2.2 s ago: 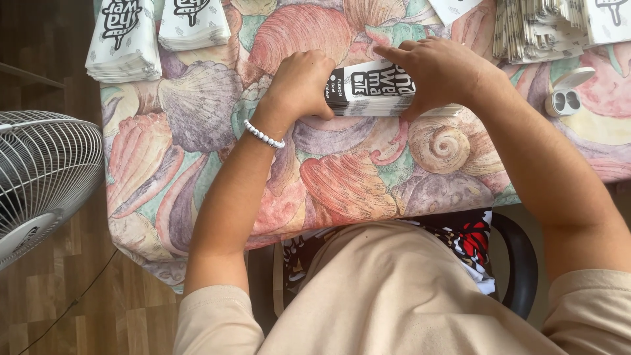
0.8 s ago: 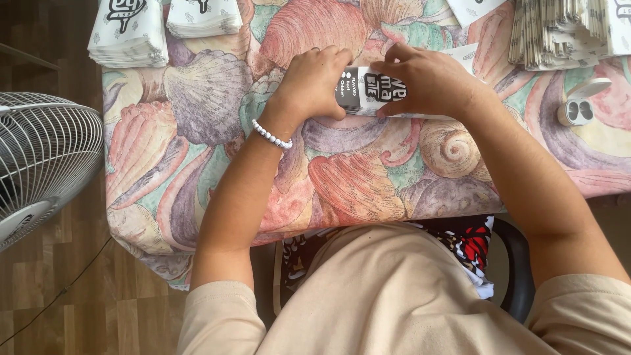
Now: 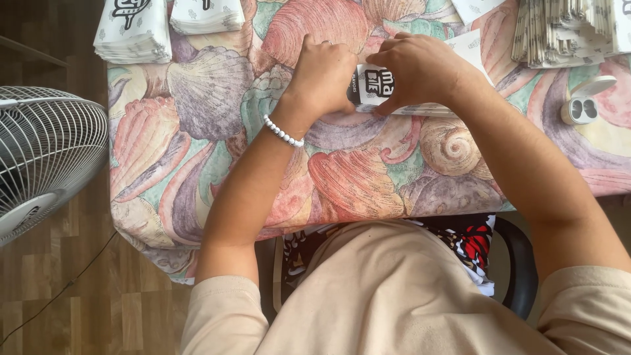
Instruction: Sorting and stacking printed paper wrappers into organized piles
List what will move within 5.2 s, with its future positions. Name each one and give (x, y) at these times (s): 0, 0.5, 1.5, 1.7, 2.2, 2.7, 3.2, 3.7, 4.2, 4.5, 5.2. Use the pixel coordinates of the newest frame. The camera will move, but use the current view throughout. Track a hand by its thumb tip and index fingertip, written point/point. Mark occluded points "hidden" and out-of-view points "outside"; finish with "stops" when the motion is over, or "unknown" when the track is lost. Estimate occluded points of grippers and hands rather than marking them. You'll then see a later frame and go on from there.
left hand: (354, 106)/(344, 78) (350, 113)/(345, 74) (350, 111)/(350, 76) (350, 112)/(351, 75) (349, 111)/(348, 73) (357, 104)/(357, 78) (351, 110)/(349, 78) (355, 113)/(351, 75) (355, 106)/(351, 75) (354, 108)/(350, 73) (339, 110)/(337, 76)
right hand: (377, 118)/(368, 72) (376, 119)/(371, 72) (379, 116)/(375, 82) (378, 117)/(371, 79) (371, 115)/(369, 66) (372, 116)/(367, 72) (374, 115)/(368, 69) (405, 114)/(407, 58) (405, 114)/(404, 59) (405, 120)/(405, 63) (407, 122)/(406, 62)

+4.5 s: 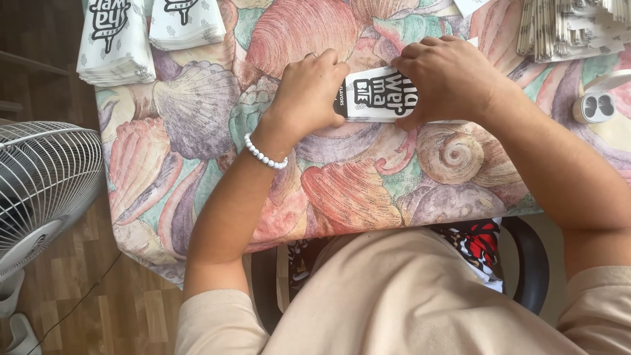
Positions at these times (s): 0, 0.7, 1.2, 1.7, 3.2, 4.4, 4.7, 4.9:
loose stack of printed paper wrappers: (385, 94) (387, 95) (388, 94) (387, 95) (391, 96) (398, 95) (385, 95) (387, 91)
left hand: (344, 119)/(337, 83) (329, 121)/(324, 87) (327, 120)/(324, 87) (330, 122)/(324, 89) (363, 113)/(362, 69) (387, 115)/(380, 66) (376, 115)/(365, 66) (380, 115)/(367, 62)
right hand: (397, 130)/(396, 68) (400, 132)/(396, 67) (398, 131)/(394, 65) (383, 124)/(373, 73) (391, 128)/(396, 64) (415, 127)/(422, 57) (414, 124)/(407, 58) (421, 125)/(415, 41)

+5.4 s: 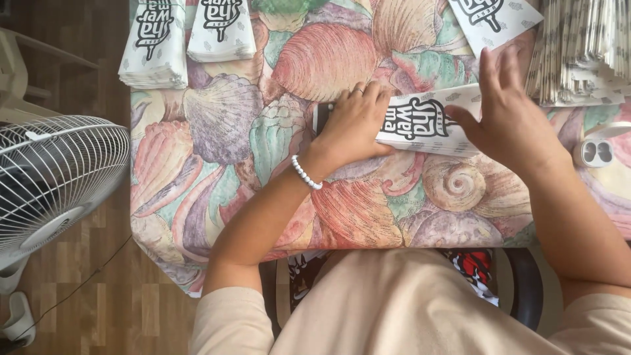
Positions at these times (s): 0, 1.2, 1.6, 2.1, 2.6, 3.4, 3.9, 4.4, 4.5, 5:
loose stack of printed paper wrappers: (402, 120) (405, 126) (412, 119) (434, 90) (437, 92) (439, 97) (437, 94) (436, 96) (439, 90) (377, 109)
rubber-banded bundle of printed paper wrappers: (221, 24) outside outside (281, 97) (298, 151) (328, 141) (328, 138) (321, 138) stops
left hand: (401, 158)/(390, 97) outside outside (280, 105)/(284, 84) (310, 176)/(308, 148) (328, 107)/(324, 69) (327, 115)/(336, 92) (329, 109)/(334, 89) (334, 116)/(336, 93) (308, 136)/(313, 145)
right hand: (446, 112)/(484, 50) (422, 105)/(434, 112) (436, 101)/(451, 111) (464, 82)/(454, 87) (465, 82)/(461, 93) (463, 82)/(461, 85) (462, 84)/(458, 76) (459, 83)/(451, 92) (468, 79)/(464, 92) (417, 146)/(411, 133)

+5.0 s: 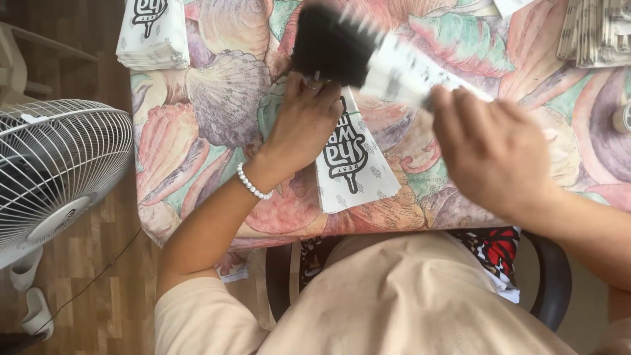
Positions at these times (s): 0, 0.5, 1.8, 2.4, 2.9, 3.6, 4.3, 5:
loose stack of printed paper wrappers: (399, 71) (400, 163) (391, 175) (427, 175) (438, 180) (419, 167) (374, 168) (343, 114)
rubber-banded bundle of printed paper wrappers: (338, 123) (338, 123) (338, 123) (338, 123) (338, 123) (338, 123) (326, 100) (312, 88)
left hand: (320, 111)/(326, 121) (315, 109)/(321, 104) (342, 116)/(335, 100) (346, 118)/(338, 101) (368, 131)/(365, 137) (323, 110)/(325, 94) (318, 97)/(317, 103) (327, 97)/(325, 104)
right hand: (445, 111)/(438, 97) (408, 202)/(405, 182) (369, 201)/(380, 123) (406, 178)/(421, 116) (415, 181)/(416, 122) (401, 190)/(421, 108) (350, 184)/(348, 120) (313, 126)/(330, 59)

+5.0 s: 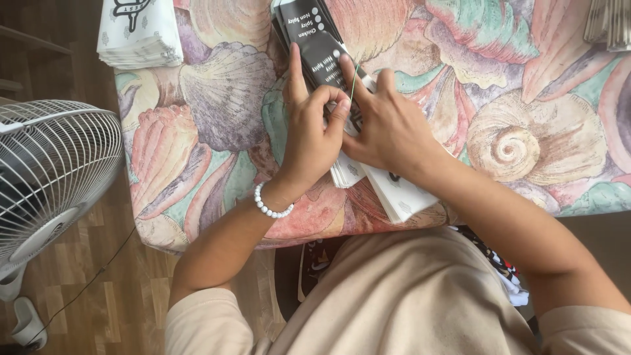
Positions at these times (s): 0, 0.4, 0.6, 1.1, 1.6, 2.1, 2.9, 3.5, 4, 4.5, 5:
loose stack of printed paper wrappers: (363, 116) (355, 95) (367, 58) (416, 18) (424, 16) (423, 18) (437, 21) (444, 23) (441, 15) (425, 20) (415, 29)
rubber-banded bundle of printed paper wrappers: (323, 87) (319, 76) (337, 64) (404, 18) (412, 10) (413, 11) (417, 25) (419, 21) (416, 13) (407, 22) (397, 27)
left hand: (346, 99)/(342, 106) (329, 78)/(332, 89) (360, 52)/(338, 61) (397, 20)/(382, 29) (425, 30)/outside (432, 25)/(392, 14) (445, 42)/outside (463, 45)/outside (480, 24)/outside unknown
right hand: (330, 130)/(346, 55) (339, 109)/(357, 29) (362, 56)/outside (433, 24)/outside (457, 16)/(447, 5) (446, 16)/(435, 15) (459, 42)/outside (394, 69)/(429, 2) (389, 84)/outside (400, 83)/outside (388, 94)/(409, 15)

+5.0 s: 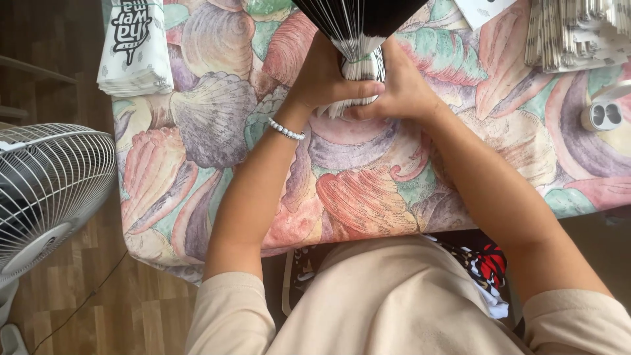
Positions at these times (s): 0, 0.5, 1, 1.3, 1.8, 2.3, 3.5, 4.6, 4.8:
loose stack of printed paper wrappers: (369, 54) (391, 50) (395, 52) (398, 46) (390, 38) (378, 53) (348, 32) (354, 49) (342, 38)
rubber-banded bundle of printed paper wrappers: (351, 53) (371, 50) (375, 52) (379, 43) (370, 30) (369, 35) (344, 19) (346, 35) (338, 28)
left hand: (385, 83)/(378, 40) (405, 85)/(392, 53) (398, 85)/(391, 58) (396, 81)/(399, 19) (368, 41)/(362, 23) (354, 41)/(340, 35) (357, 40)/(328, 7) (335, 35)/(321, 2) (323, 32)/(309, 2)
right hand: (353, 110)/(366, 43) (372, 71)/(402, 10) (386, 78)/(414, 7) (383, 63)/(416, 11) (390, 46)/(384, 10) (386, 48)/(372, 10) (375, 41)/outside (377, 62)/(371, 64) (375, 41)/(372, 9)

